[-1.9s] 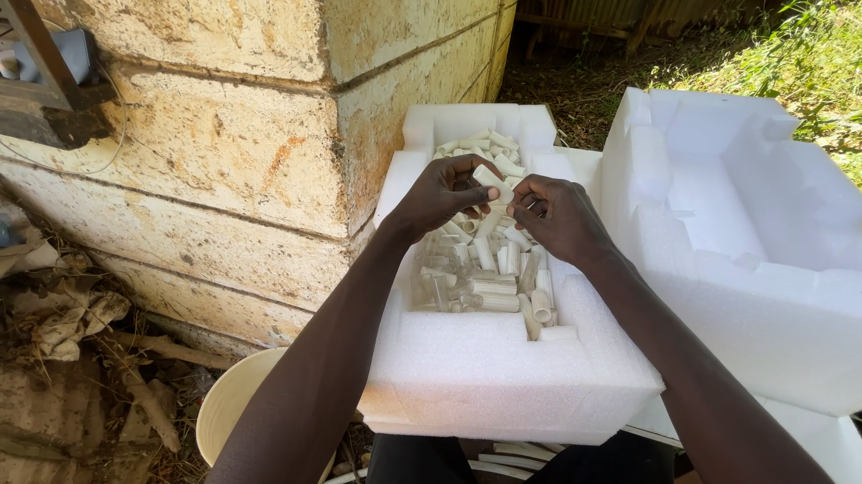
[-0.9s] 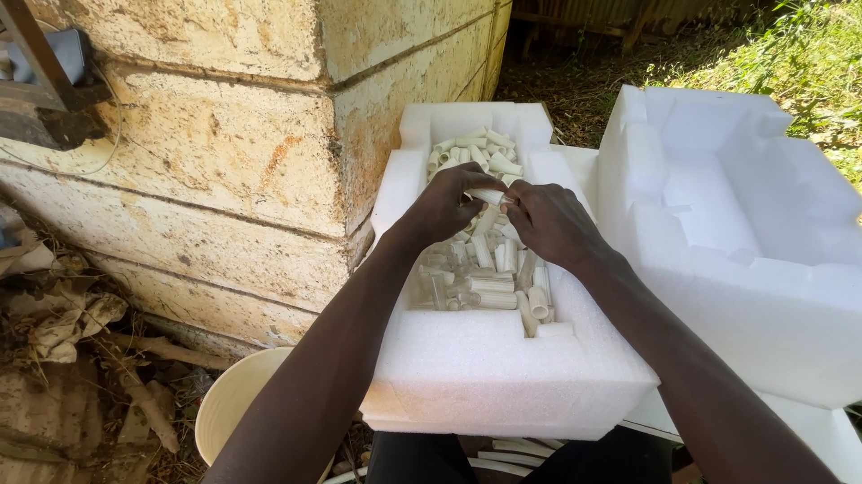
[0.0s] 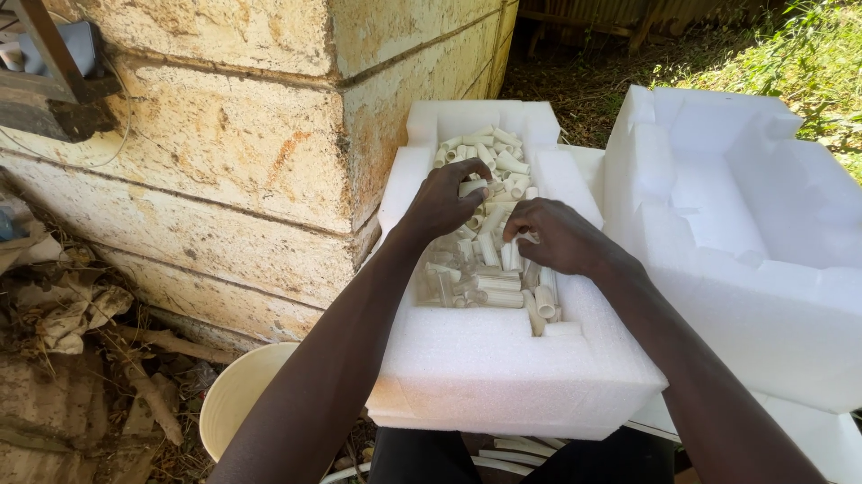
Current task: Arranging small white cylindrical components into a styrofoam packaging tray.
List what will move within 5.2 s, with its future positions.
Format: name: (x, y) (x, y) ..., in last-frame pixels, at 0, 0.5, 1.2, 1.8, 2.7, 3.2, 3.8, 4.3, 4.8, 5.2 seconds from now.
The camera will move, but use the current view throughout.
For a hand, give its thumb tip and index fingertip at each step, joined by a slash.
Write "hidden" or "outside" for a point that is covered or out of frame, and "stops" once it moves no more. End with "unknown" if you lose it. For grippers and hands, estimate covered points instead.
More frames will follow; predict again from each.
short white plastic tube: (471, 187) (467, 187) (459, 182) (463, 178) (471, 184) (474, 192) (484, 196) (481, 197) (487, 177) (666, 107)
short white plastic tube: (493, 221) (493, 221) (488, 221) (516, 172) (512, 177) (514, 185) (518, 193) (512, 196) (529, 183) (705, 127)
left hand: (485, 191)/(493, 181) (479, 192)/(487, 182) (472, 183)/(481, 170) (474, 184)/(481, 170) (478, 194)/(483, 173) (476, 204)/(485, 184) (476, 209)/(496, 161) (482, 211)/(504, 141) (477, 215)/(489, 143) (474, 215)/(491, 156)
right hand: (523, 239)/(514, 244) (516, 240)/(523, 252) (495, 224)/(483, 212) (517, 179)/(517, 167) (513, 185)/(511, 174) (513, 194)/(510, 182) (499, 199)/(493, 187) (494, 201)/(493, 188) (514, 186)/(513, 171) (682, 130)/(684, 126)

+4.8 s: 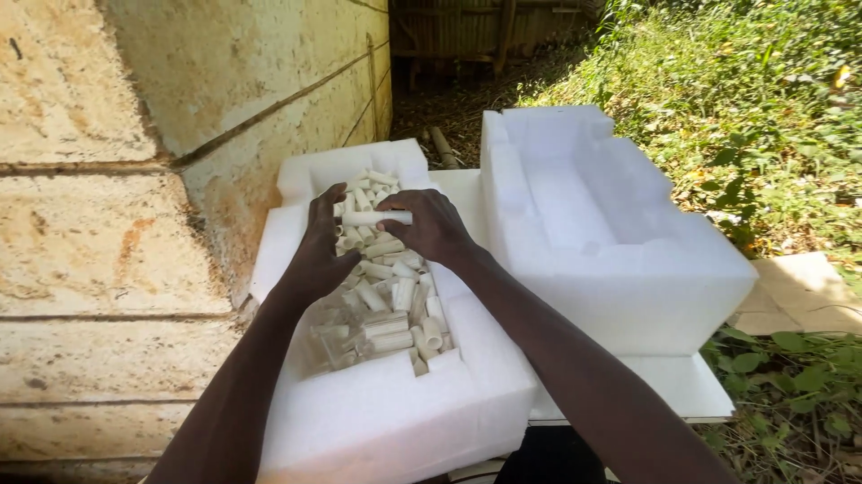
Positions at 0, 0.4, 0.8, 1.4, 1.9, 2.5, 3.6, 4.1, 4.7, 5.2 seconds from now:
short white plastic tube: (357, 218) (498, 128) hidden hidden hidden hidden hidden hidden hidden hidden
short white plastic tube: (392, 218) (525, 141) hidden hidden hidden hidden hidden hidden hidden hidden
short white plastic tube: hidden hidden hidden hidden hidden hidden (319, 243) (322, 226) (327, 237) (335, 250)
left hand: (352, 257)/(348, 187) (349, 259)/(352, 199) (348, 265)/(352, 204) (356, 266)/(358, 211) (349, 254)/(360, 244) (302, 225)/(316, 220) (311, 249)/(316, 235) (316, 237)/(321, 223) (345, 239)/(345, 225) (346, 264)/(351, 242)
right hand: (385, 222)/(380, 208) (515, 145)/(516, 141) (542, 212)/(548, 218) (536, 236)/(539, 241) (539, 197)/(540, 197) (330, 294)/(334, 293) (366, 238)/(368, 239) (362, 227)/(359, 222) (357, 231)/(350, 227) (356, 250)/(352, 247)

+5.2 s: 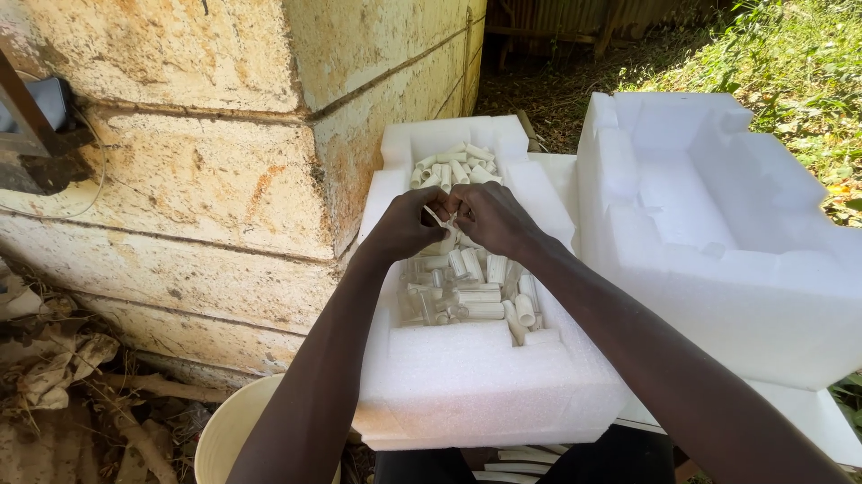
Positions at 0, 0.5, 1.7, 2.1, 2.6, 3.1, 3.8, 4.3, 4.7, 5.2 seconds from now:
short white plastic tube: (435, 218) (436, 209) (419, 198) (424, 199) (429, 201) (436, 206) (587, 105) hidden hidden hidden
short white plastic tube: hidden hidden (465, 193) (461, 192) (459, 194) (461, 200) (619, 116) (645, 194) hidden hidden
left hand: (443, 233)/(451, 213) (448, 215)/(454, 199) (424, 202)/(430, 187) (429, 204)/(437, 189) (434, 208)/(442, 193) (438, 217)/(435, 163) (451, 223)/(433, 157) (462, 228)/(443, 171) (450, 220)/(438, 178) (415, 197)/(416, 175)
right hand: (457, 221)/(454, 217) (467, 213)/(458, 200) (464, 200)/(460, 184) (462, 199)/(457, 186) (462, 201)/(450, 190) (449, 207)/(439, 189) (610, 119)/(610, 107) (639, 183)/(643, 187) (615, 189)/(620, 189) (630, 124)/(645, 118)

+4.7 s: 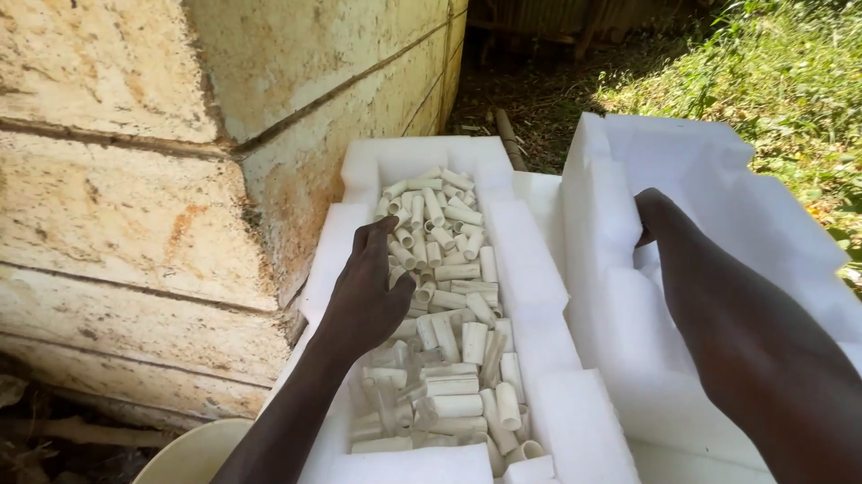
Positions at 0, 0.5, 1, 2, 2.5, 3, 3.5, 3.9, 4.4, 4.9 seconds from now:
short white plastic tube: hidden hidden hidden hidden (427, 227) (426, 208) (422, 196) (419, 204) (390, 202) (350, 202)
thin clear plastic connector: hidden hidden hidden hidden (387, 308) (381, 223) (387, 222) hidden hidden hidden
left hand: (408, 281)/(396, 222) (365, 247)/(368, 216) (345, 242)/(346, 211) (389, 357)/(418, 344) (398, 320)/(421, 312) (373, 191)/(388, 200) (384, 202)/(388, 201) (393, 206)/(391, 198) (389, 196)/(382, 173) (358, 198)/(355, 178)
right hand: (600, 215)/(606, 216) (624, 151)/(640, 145) (401, 244)/(392, 218) (434, 233)/(429, 231) (440, 226)/(427, 219) (438, 211)/(431, 199) (437, 203)/(421, 187) (430, 211)/(416, 197) (397, 222)/(392, 208) (377, 245)/(386, 232)

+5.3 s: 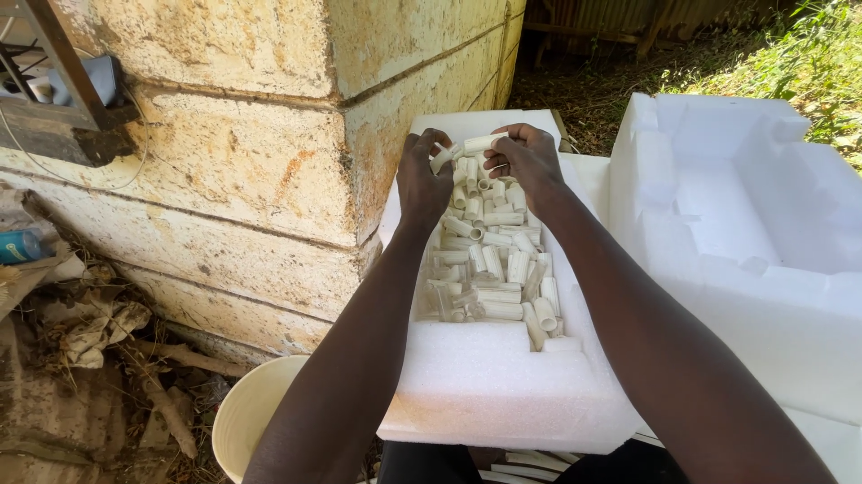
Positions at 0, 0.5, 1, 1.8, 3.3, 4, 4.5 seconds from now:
short white plastic tube: (444, 157) (447, 161) (451, 162) (456, 164) (459, 181) (670, 52) (666, 150)
short white plastic tube: (485, 142) (483, 145) (484, 154) (484, 155) (475, 180) (681, 102) (671, 177)
left hand: (446, 164)/(446, 145) (453, 167)/(456, 150) (454, 170)/(461, 151) (456, 175)/(462, 157) (453, 196)/(462, 133) (472, 193)/(485, 183) (448, 193)/(464, 188)
right hand: (492, 143)/(489, 139) (493, 147)/(487, 139) (494, 154)/(485, 150) (492, 152)/(486, 156) (462, 184)/(462, 174) (659, 80)/(680, 78) (656, 165)/(685, 160)

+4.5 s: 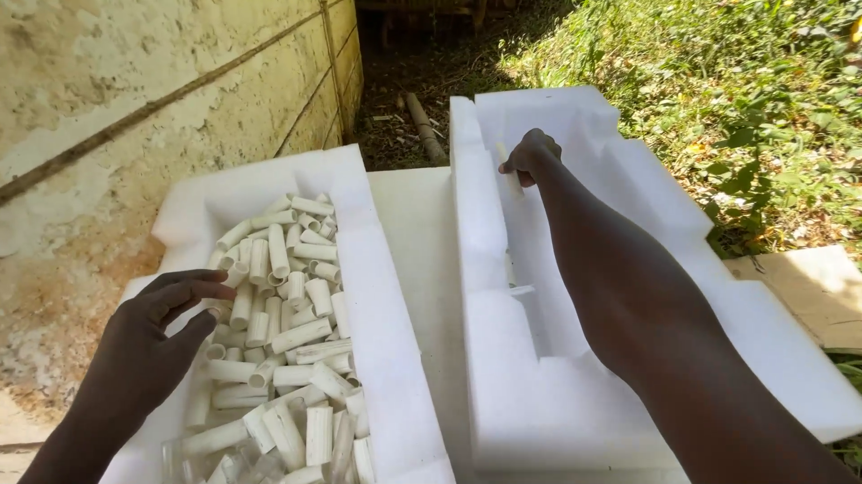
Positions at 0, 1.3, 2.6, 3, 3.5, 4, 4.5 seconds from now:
short white plastic tube: hidden hidden (243, 266) (242, 271) (250, 268) (242, 275) (205, 268)
thin clear plastic connector: hidden hidden (187, 326) (190, 329) (199, 325) (208, 300) (205, 305)
left hand: (207, 321)/(235, 302) (184, 310)/(200, 299) (180, 278)/(193, 278) (188, 279)/(197, 282) (195, 286)/(198, 285) (202, 287)/(213, 286) (165, 268)/(189, 280)
right hand: (497, 170)/(522, 160) (232, 364)/(235, 334) (243, 280)/(235, 265) (241, 278)/(224, 268) (250, 276)/(234, 263) (239, 287)/(231, 269) (201, 276)/(194, 266)

